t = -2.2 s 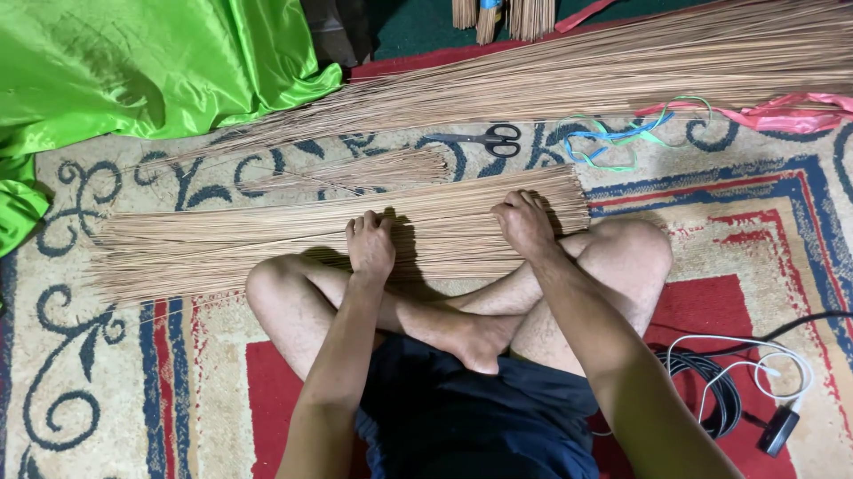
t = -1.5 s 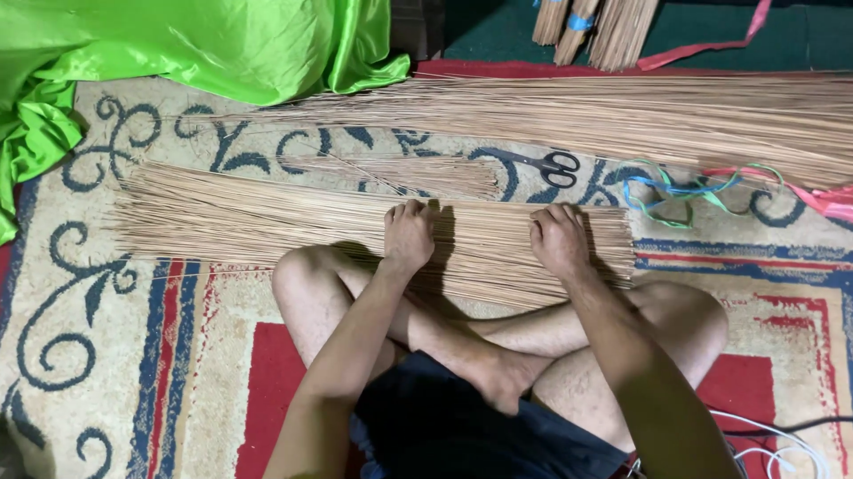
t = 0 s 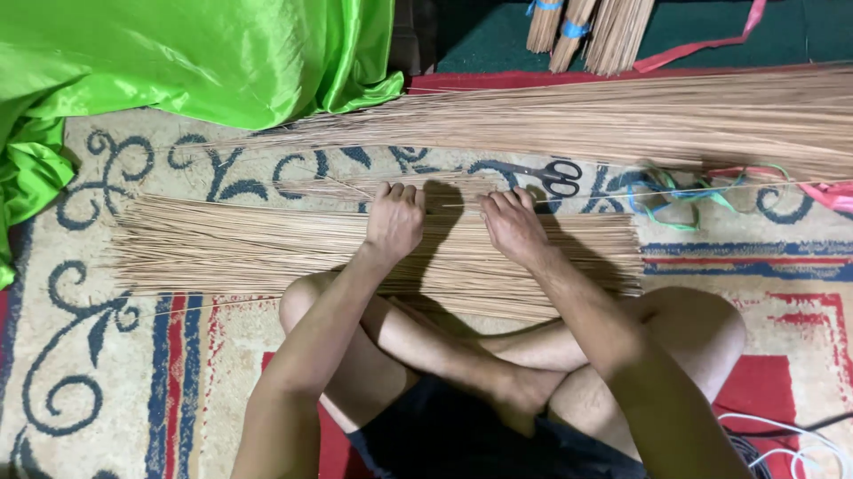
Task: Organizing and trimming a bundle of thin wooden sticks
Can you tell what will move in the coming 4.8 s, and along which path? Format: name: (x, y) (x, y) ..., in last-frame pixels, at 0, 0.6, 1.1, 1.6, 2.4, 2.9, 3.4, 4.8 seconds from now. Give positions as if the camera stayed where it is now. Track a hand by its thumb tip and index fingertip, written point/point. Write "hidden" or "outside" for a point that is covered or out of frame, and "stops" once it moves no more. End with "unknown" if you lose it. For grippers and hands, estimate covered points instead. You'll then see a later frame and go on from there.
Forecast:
few thin wooden sticks: (460, 205) (501, 244) (492, 240) (496, 253) (500, 258) (465, 241) (503, 235) (524, 224)
left hand: (414, 216)/(416, 206) (471, 259)/(482, 240) (411, 248)/(416, 240) (474, 261)/(480, 254) (472, 262)/(473, 263) (452, 245)/(446, 244) (545, 250)/(550, 246) (517, 226)/(520, 227)
right hand: (484, 218)/(479, 200) (517, 250)/(513, 242) (566, 250)/(568, 246) (515, 262)/(515, 258) (526, 267)/(526, 263) (642, 255)/(629, 252) (647, 249)/(640, 245) (659, 222)/(668, 211)

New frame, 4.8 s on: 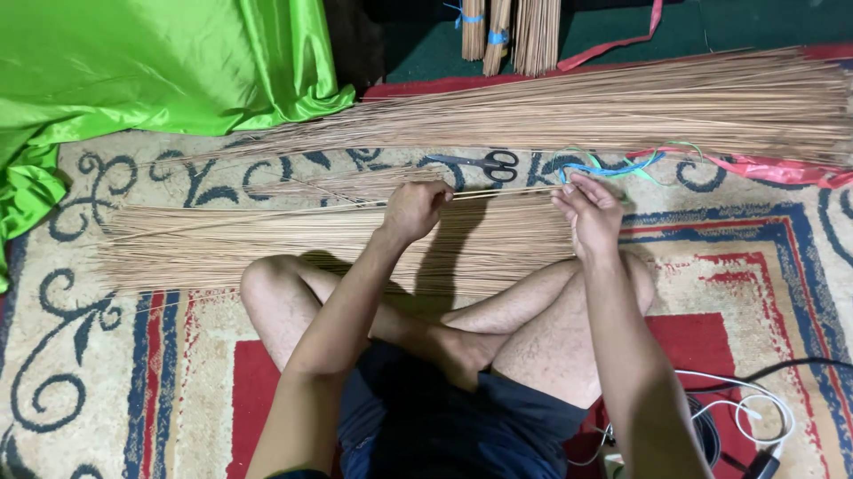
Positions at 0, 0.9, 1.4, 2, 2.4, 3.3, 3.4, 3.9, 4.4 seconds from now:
few thin wooden sticks: (450, 197) (451, 205) (444, 209) (462, 220) (457, 226) (468, 229) (489, 229) (499, 238) (547, 237)
left hand: (443, 199)/(446, 200) (443, 209)/(442, 217) (439, 214)/(436, 223) (426, 232)/(432, 231) (431, 235)/(436, 235) (408, 238)/(411, 242) (393, 237)/(396, 237) (427, 245)/(435, 240) (422, 244)/(429, 239)
right hand: (565, 185)/(572, 175) (555, 202)/(567, 190) (564, 198)/(599, 177) (501, 231)/(500, 234) (472, 239)/(471, 239) (480, 237)/(480, 237) (501, 236)/(503, 235) (459, 243)/(459, 241) (473, 241)/(471, 240)

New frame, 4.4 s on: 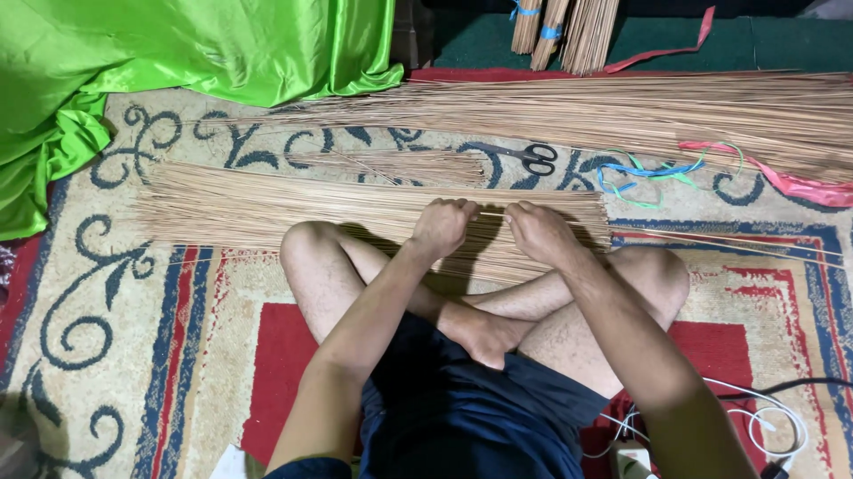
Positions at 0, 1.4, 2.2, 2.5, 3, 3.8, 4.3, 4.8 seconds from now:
black-handled scissors: (522, 156) (522, 156) (522, 157) (498, 146) (446, 147) (441, 143) (450, 148) (445, 149)
few thin wooden sticks: (586, 226) (591, 219) (554, 192) (551, 193) (549, 197) (544, 196) (552, 199) (551, 193)
left hand: (461, 222)/(467, 218) (448, 196)/(446, 180) (441, 181)/(437, 169) (445, 180)/(447, 170) (447, 180)/(451, 174) stops
right hand: (512, 224)/(509, 222) (477, 203)/(475, 210) (538, 173)/(545, 168) (516, 155)/(526, 160) (468, 157)/(482, 146) (458, 158)/(477, 137) (469, 163)/(478, 140) (461, 158)/(471, 144)

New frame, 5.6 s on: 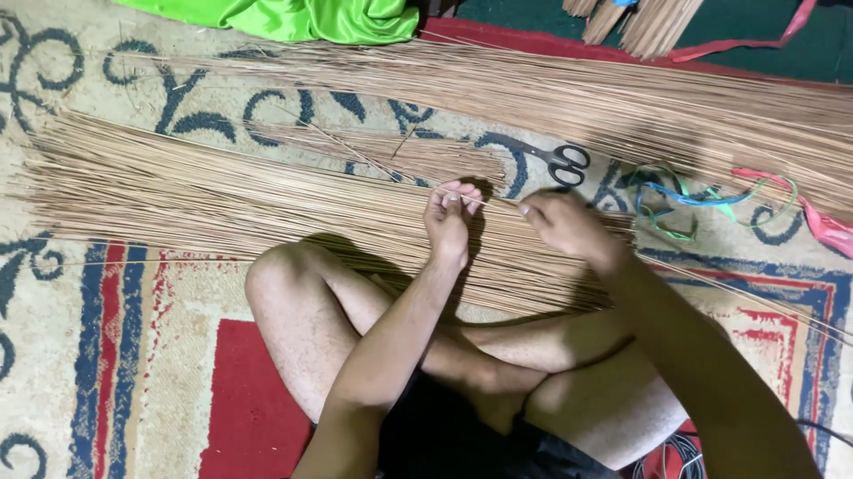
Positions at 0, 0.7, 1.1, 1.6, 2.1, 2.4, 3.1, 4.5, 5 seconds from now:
few thin wooden sticks: (620, 250) (619, 281) (576, 267) (517, 256) (484, 245) (463, 248) hidden hidden hidden
left hand: (452, 194)/(456, 183) (475, 232)/(482, 215) (445, 245)/(452, 237) (486, 274)/(496, 265) (419, 252)/(424, 242) (438, 255)/(445, 247) (436, 249)/(437, 245) (404, 219)/(392, 199) (387, 202)/(384, 179)
right hand: (528, 205)/(523, 211) (511, 242)/(508, 238) (553, 268)/(549, 262) (517, 265)/(517, 259) (549, 268)/(550, 257) (542, 272)/(540, 260) (541, 262)/(540, 253) (539, 263)/(543, 254) (534, 265)/(536, 255)

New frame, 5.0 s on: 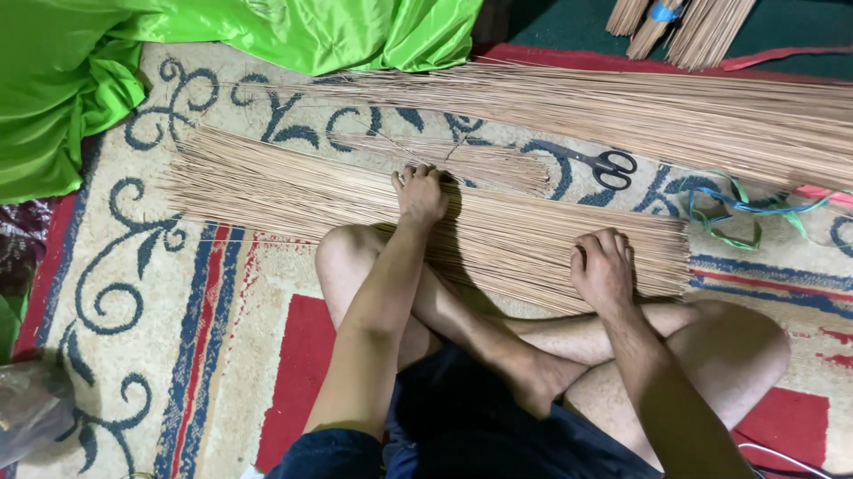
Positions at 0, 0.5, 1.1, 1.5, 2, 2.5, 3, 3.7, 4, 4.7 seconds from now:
long thin wooden sticks: hidden hidden hidden hidden hidden hidden (425, 98) (412, 98) (378, 123) (366, 147)
left hand: (440, 195)/(439, 176) (440, 190)/(445, 172) (439, 188)/(442, 169) (440, 187)/(442, 168) (433, 173)/(431, 164) (349, 111)/(346, 101) (341, 109)/(341, 96) (331, 112)/(336, 95) (332, 138)/(339, 121) (335, 159)/(335, 141)
right hand: (575, 252)/(578, 243) (476, 164)/(476, 159) (458, 144)/(460, 141) (460, 154)/(452, 142) (458, 144)/(455, 136) (425, 130)/(420, 121) (431, 136)/(428, 127) (427, 126)/(426, 117) (410, 140)/(399, 121) (391, 148)/(392, 145)

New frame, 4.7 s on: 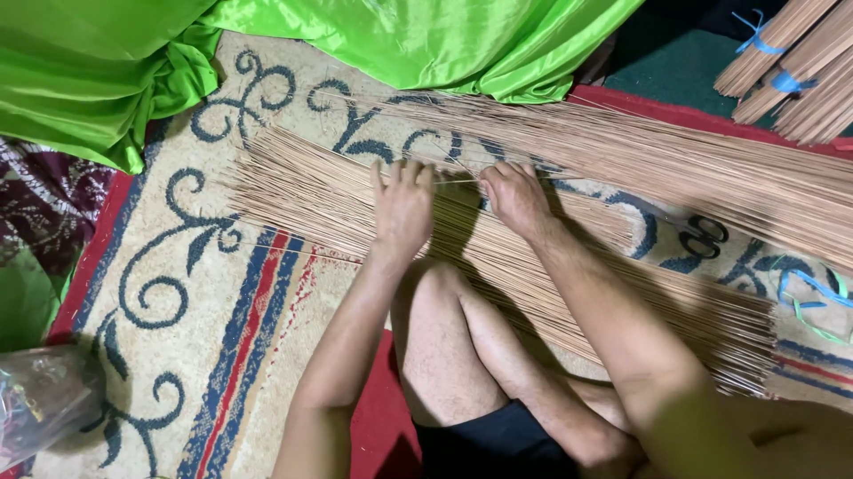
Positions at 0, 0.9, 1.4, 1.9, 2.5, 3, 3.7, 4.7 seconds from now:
long thin wooden sticks: (460, 182) (488, 176) (474, 183) (509, 199) (552, 201) (556, 216) (574, 242) (588, 273)
left hand: (429, 193)/(432, 174) (475, 189)/(471, 183) (419, 181)/(420, 177) (490, 200)/(494, 192) (532, 210)/(534, 203) (528, 222)/(533, 211) (561, 248)/(560, 249) (580, 274)/(578, 274)
right hand: (482, 184)/(482, 181) (495, 185)/(495, 182) (555, 192)/(552, 187) (533, 203)/(528, 199) (567, 211)/(566, 208) (628, 234)/(624, 228) (714, 288)/(707, 284) (771, 353)/(757, 348)

